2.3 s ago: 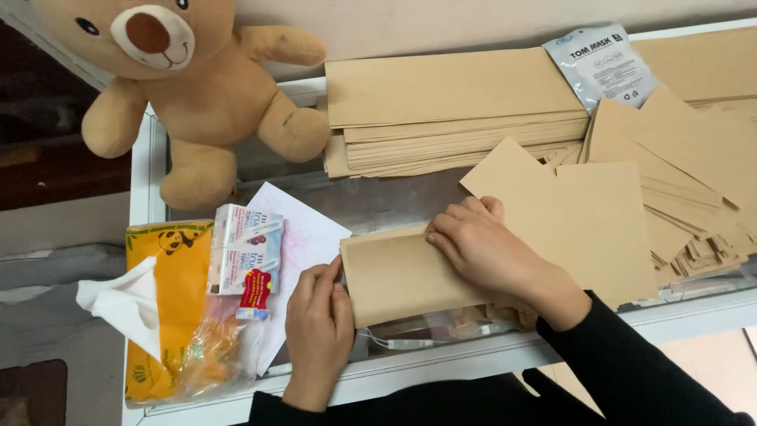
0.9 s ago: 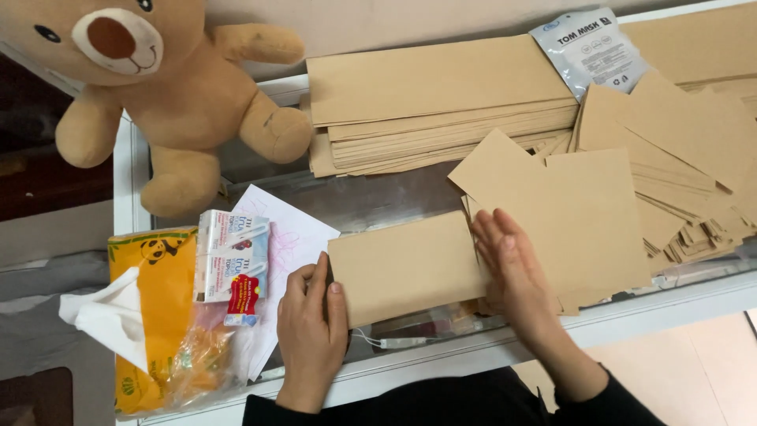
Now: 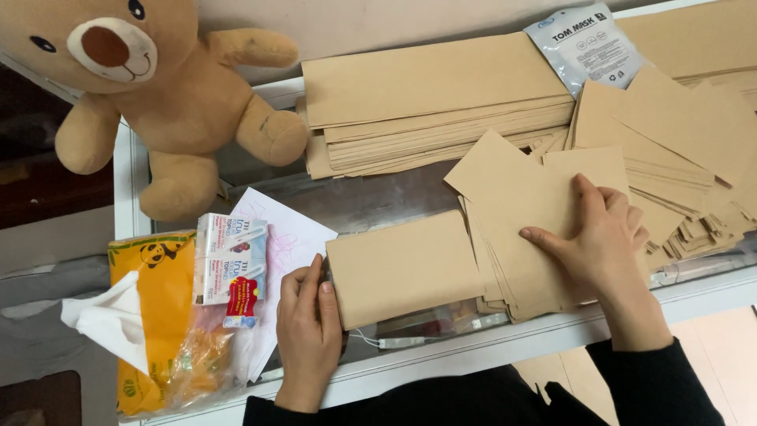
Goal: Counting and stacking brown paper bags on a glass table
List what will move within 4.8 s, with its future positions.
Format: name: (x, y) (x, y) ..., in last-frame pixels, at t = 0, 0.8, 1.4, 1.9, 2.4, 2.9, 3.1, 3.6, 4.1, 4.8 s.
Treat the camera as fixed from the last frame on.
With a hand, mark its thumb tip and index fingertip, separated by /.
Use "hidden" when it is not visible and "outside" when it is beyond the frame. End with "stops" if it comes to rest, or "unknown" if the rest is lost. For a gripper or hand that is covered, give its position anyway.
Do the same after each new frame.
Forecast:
brown paper bag: (509, 183) (543, 164) (427, 280) (405, 270) stops
left hand: (326, 287)/(315, 255) (321, 286)/(316, 257) (311, 283)/(320, 259) (322, 284)/(326, 259) (321, 285)/(327, 261) (326, 294)/(329, 273) (326, 294)/(330, 272) (374, 328)/(330, 290) (372, 324)/(333, 288) (339, 302)/(320, 276)
right hand: (524, 230)/(577, 179) (575, 198)/(586, 188) (461, 246)/(460, 252) (425, 242)/(432, 220) (453, 221)/(467, 182) (453, 273)/(469, 248) (449, 280)/(471, 248) (458, 308)/(469, 250) (459, 307)/(470, 258) (516, 265)/(570, 229)

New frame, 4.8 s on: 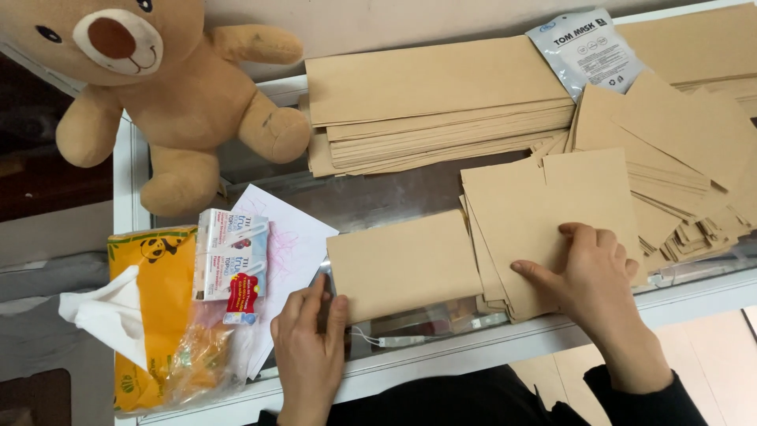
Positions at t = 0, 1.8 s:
brown paper bag: (589, 221) (410, 277)
right hand: (516, 266)/(569, 230) (454, 237)/(469, 223)

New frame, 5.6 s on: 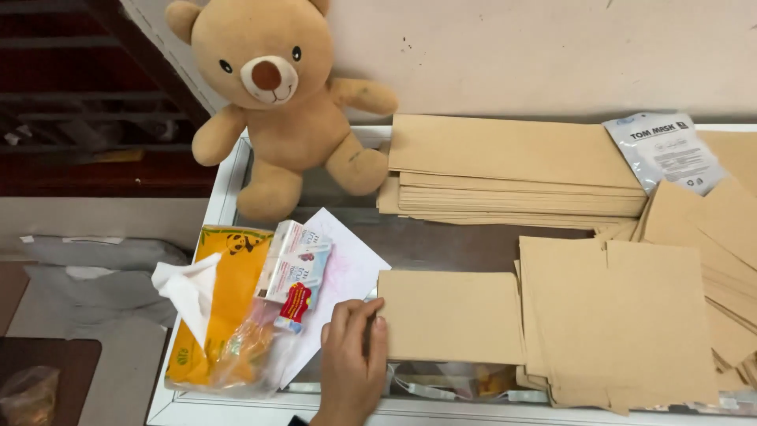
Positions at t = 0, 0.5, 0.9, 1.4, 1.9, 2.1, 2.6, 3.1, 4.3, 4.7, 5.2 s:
brown paper bag: (660, 322) (660, 322) (660, 322) (663, 320) (627, 293) (583, 273) (452, 339) (445, 324) stops
left hand: (378, 323)/(381, 302) (384, 319)/(387, 298) (378, 326)/(381, 304) (373, 318)/(378, 299) (367, 319)/(373, 301) (371, 320)/(378, 305) (365, 321)/(384, 314) (373, 315)/(376, 300) (409, 376)/(374, 312) (406, 373)/(375, 314) (400, 369)/(364, 312)

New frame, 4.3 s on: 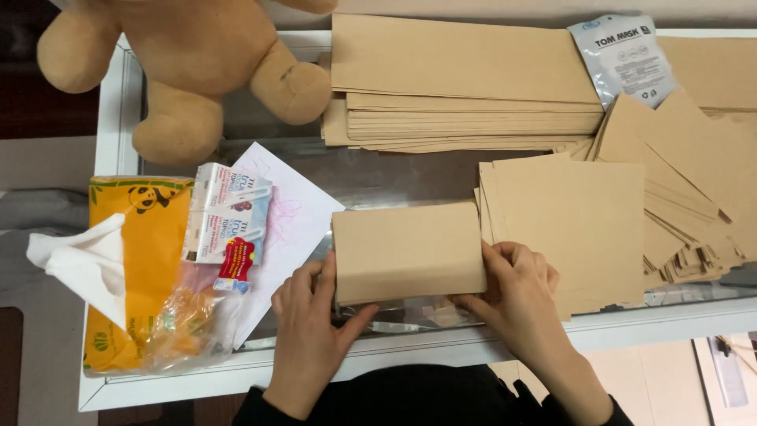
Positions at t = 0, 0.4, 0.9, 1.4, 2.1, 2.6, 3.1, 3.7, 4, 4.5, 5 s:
brown paper bag: (598, 234) (598, 234) (597, 232) (567, 208) (461, 218) (441, 262) (412, 256) (424, 272) stops
left hand: (374, 309)/(331, 251) (370, 306)/(332, 252) (365, 305)/(320, 252) (364, 300)/(332, 257) (339, 293)/(329, 259) (344, 291)/(330, 260) (370, 307)/(356, 298) (451, 317)/(435, 328) (450, 315)/(429, 332) (443, 305)/(424, 325) (449, 306)/(437, 309)
right hand: (456, 300)/(474, 247) (457, 302)/(474, 243) (540, 264)/(594, 239) (579, 245)/(596, 273) (531, 245)/(524, 229) (504, 220)/(491, 217) (473, 225)/(471, 218) (464, 321)/(460, 319) (464, 321)/(457, 325) (455, 306)/(459, 316) (454, 306)/(460, 311)

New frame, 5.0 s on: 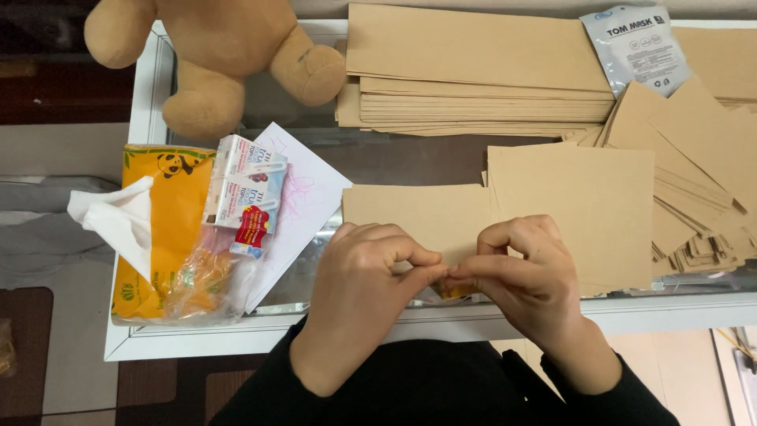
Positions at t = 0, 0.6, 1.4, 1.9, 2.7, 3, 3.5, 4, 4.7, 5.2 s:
left hand: (446, 268)/(434, 270) (446, 267)/(433, 269) (458, 268)/(448, 277) (459, 269)/(449, 273) (468, 271)/(464, 277) (479, 272)/(482, 283) (483, 267)/(489, 277) (480, 263)/(488, 268) (483, 269)/(490, 273) (483, 264)/(481, 263)
right hand: (451, 269)/(456, 273) (461, 259)/(452, 273) (454, 283)/(464, 277) (457, 284)/(470, 278) (473, 283)/(481, 278) (485, 286)/(498, 279) (486, 287)/(502, 276) (485, 287)/(500, 273) (483, 287)/(500, 277) (480, 280)/(499, 266)

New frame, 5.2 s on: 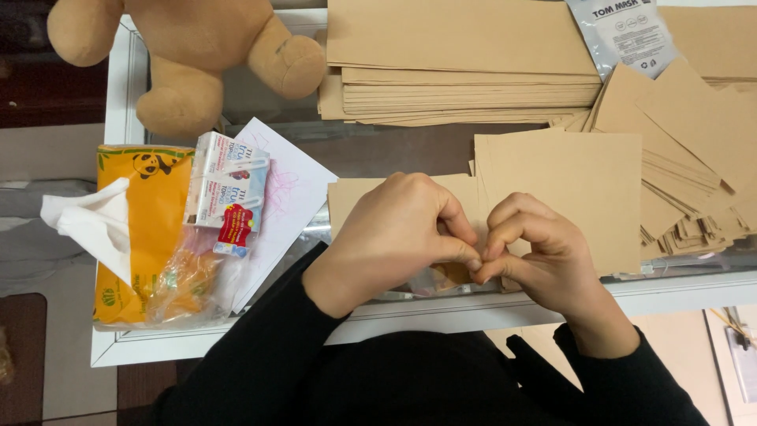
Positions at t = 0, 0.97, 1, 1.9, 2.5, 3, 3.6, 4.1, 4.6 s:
left hand: (472, 258)/(470, 257) (470, 255)/(469, 258) (470, 255)/(469, 257) (526, 253)/(495, 267) (515, 231)/(488, 260) (508, 225)/(495, 251) (513, 230)/(496, 249) (510, 228)/(492, 252) (509, 227)/(497, 238)
right hand: (471, 274)/(489, 259) (474, 272)/(484, 262) (474, 272)/(483, 261) (516, 258)/(540, 266) (521, 256)/(513, 235) (523, 238)/(518, 237) (529, 235)/(516, 235) (520, 237)/(513, 237) (523, 232)/(512, 235)

